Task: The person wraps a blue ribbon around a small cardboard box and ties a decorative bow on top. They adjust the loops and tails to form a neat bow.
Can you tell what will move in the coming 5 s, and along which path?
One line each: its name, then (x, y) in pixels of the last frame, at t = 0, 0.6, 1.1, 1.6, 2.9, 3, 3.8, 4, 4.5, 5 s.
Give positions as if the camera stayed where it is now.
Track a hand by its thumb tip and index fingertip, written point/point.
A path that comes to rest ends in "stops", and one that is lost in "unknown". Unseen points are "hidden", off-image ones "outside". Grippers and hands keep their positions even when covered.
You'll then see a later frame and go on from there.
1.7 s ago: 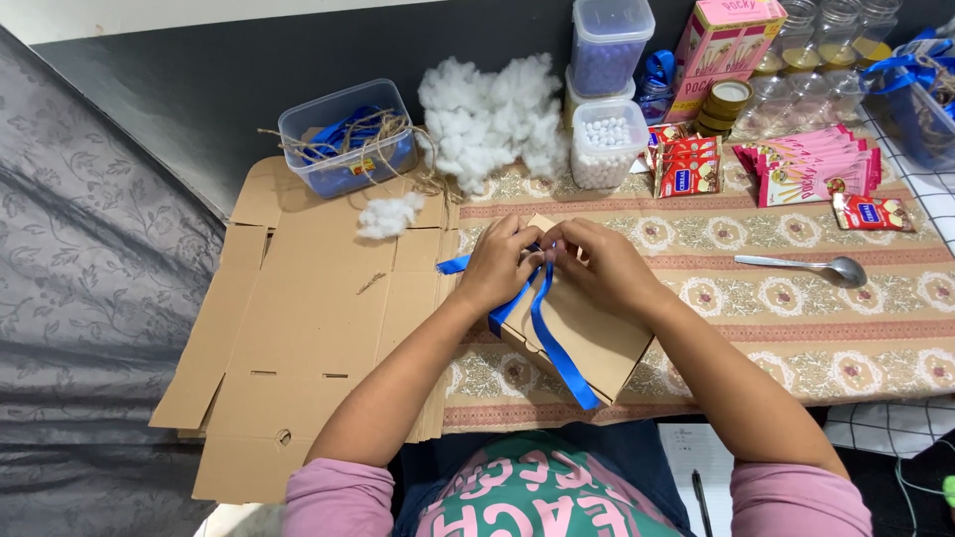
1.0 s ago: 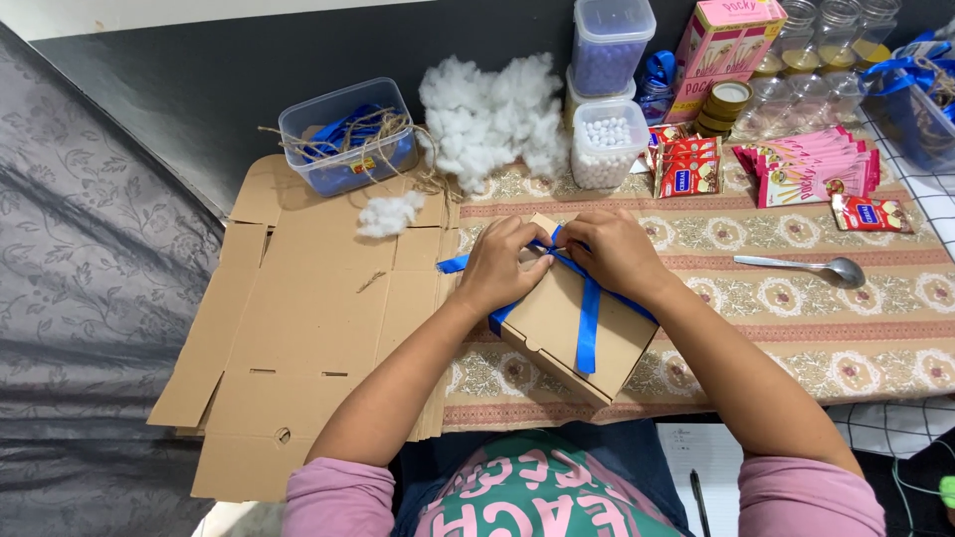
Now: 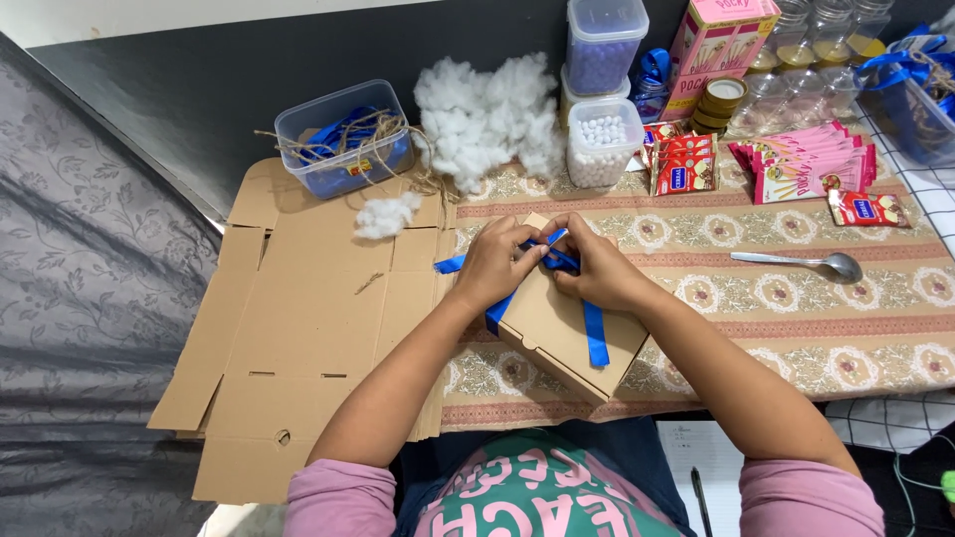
small brown cardboard box: (575, 313) (575, 313) (575, 313) (572, 314) (581, 280) stops
left hand: (543, 250)/(541, 243) (537, 255)/(535, 238) (531, 242)/(527, 241) (534, 257)/(541, 238) (537, 275)/(533, 250) (536, 272)/(532, 250) (538, 272)/(516, 237) (539, 277)/(532, 249) (542, 275)/(529, 253) (516, 264)/(537, 248)
right hand: (556, 279)/(545, 234) (560, 233)/(560, 228) (558, 273)/(563, 270) (545, 282)/(538, 262) (658, 310)/(623, 282) (606, 286)/(583, 262) (542, 260)/(539, 251) (537, 260)/(544, 253) (530, 242)/(534, 238) (564, 312)/(542, 298)

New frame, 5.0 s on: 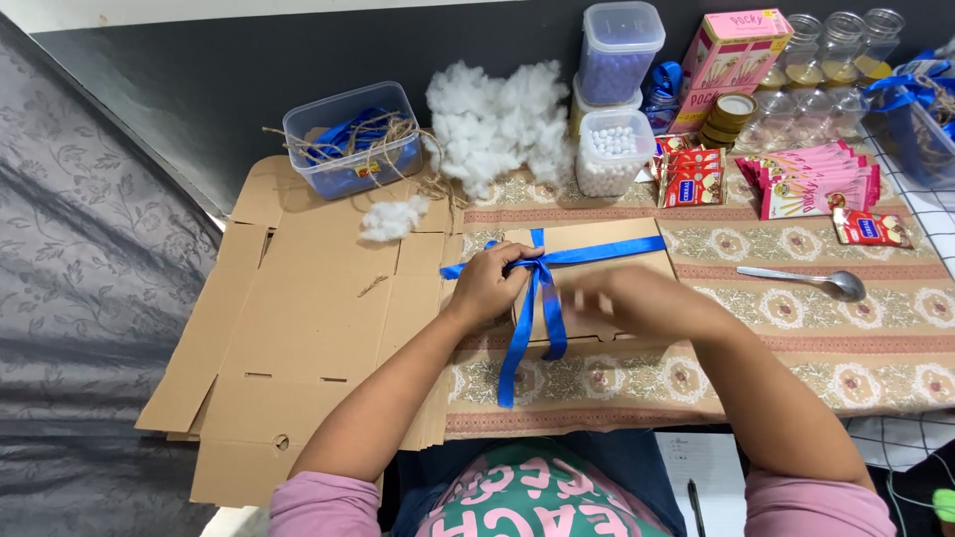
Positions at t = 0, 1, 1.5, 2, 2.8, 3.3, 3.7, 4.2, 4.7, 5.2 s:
left hand: (522, 269)/(543, 254) (518, 260)/(537, 251) (527, 267)/(539, 248) (503, 240)/(528, 235) (534, 269)/(552, 268) (528, 275)/(552, 264) (531, 271)/(549, 265) (538, 274)/(541, 277) (538, 279)/(540, 283) (552, 247)/(557, 247)
right hand: (572, 320)/(549, 305) (544, 258)/(531, 244) (541, 263)/(539, 244) (533, 240)/(534, 234) (577, 216)/(577, 194) (719, 195)/(762, 141) (559, 254)/(558, 250) (549, 241)/(548, 239) (543, 232)/(540, 231) (541, 226)/(536, 222)

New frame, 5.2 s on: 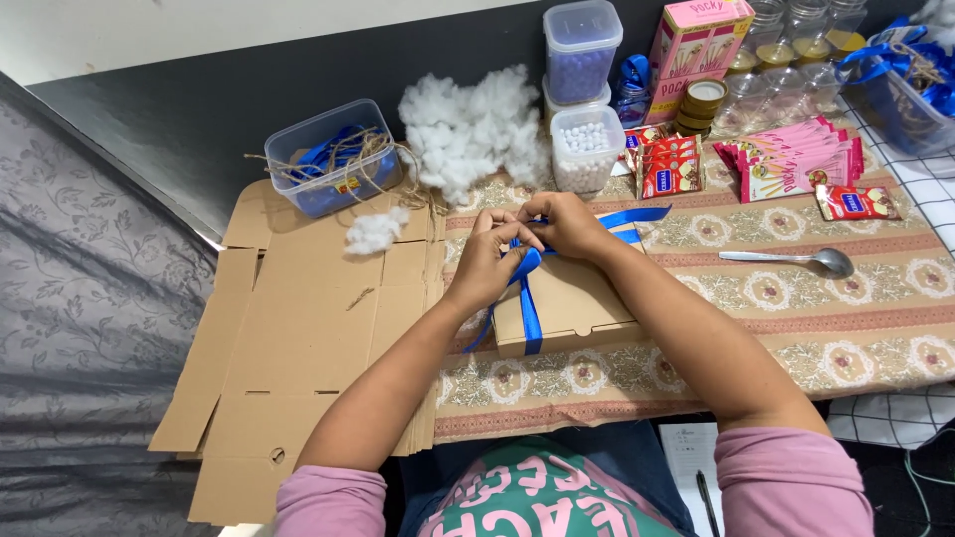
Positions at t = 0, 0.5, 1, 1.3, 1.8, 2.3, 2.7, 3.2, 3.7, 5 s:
small brown cardboard box: (575, 280) (575, 280) (575, 280) (575, 280) (575, 280) (575, 280) (575, 280) (575, 280) (575, 280) (572, 299)
left hand: (531, 247)/(535, 246) (541, 261)/(550, 257) (533, 254)/(540, 245) (534, 246)/(539, 240) (516, 257)/(519, 247) (512, 257)/(516, 249) (511, 259)/(507, 252) (504, 267)/(498, 266) (434, 313)/(427, 312) (524, 252)/(505, 242)
right hand: (522, 227)/(518, 224) (517, 221)/(517, 213) (536, 247)/(543, 226) (548, 254)/(546, 238) (528, 263)/(531, 247) (509, 287)/(510, 288) (531, 251)/(524, 235) (523, 202)/(530, 225) (535, 205)/(536, 225) (583, 192)/(571, 204)

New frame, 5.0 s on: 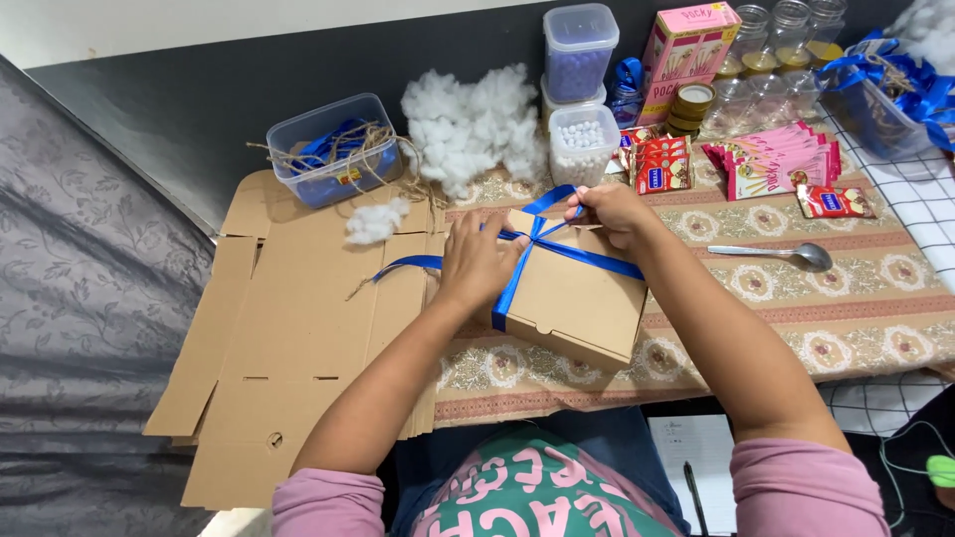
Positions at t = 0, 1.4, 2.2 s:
left hand: (524, 242)/(505, 233) (536, 248)/(532, 229) (533, 244)/(533, 231)
right hand: (579, 188)/(567, 200) (605, 211)/(595, 223) (611, 202)/(599, 218)

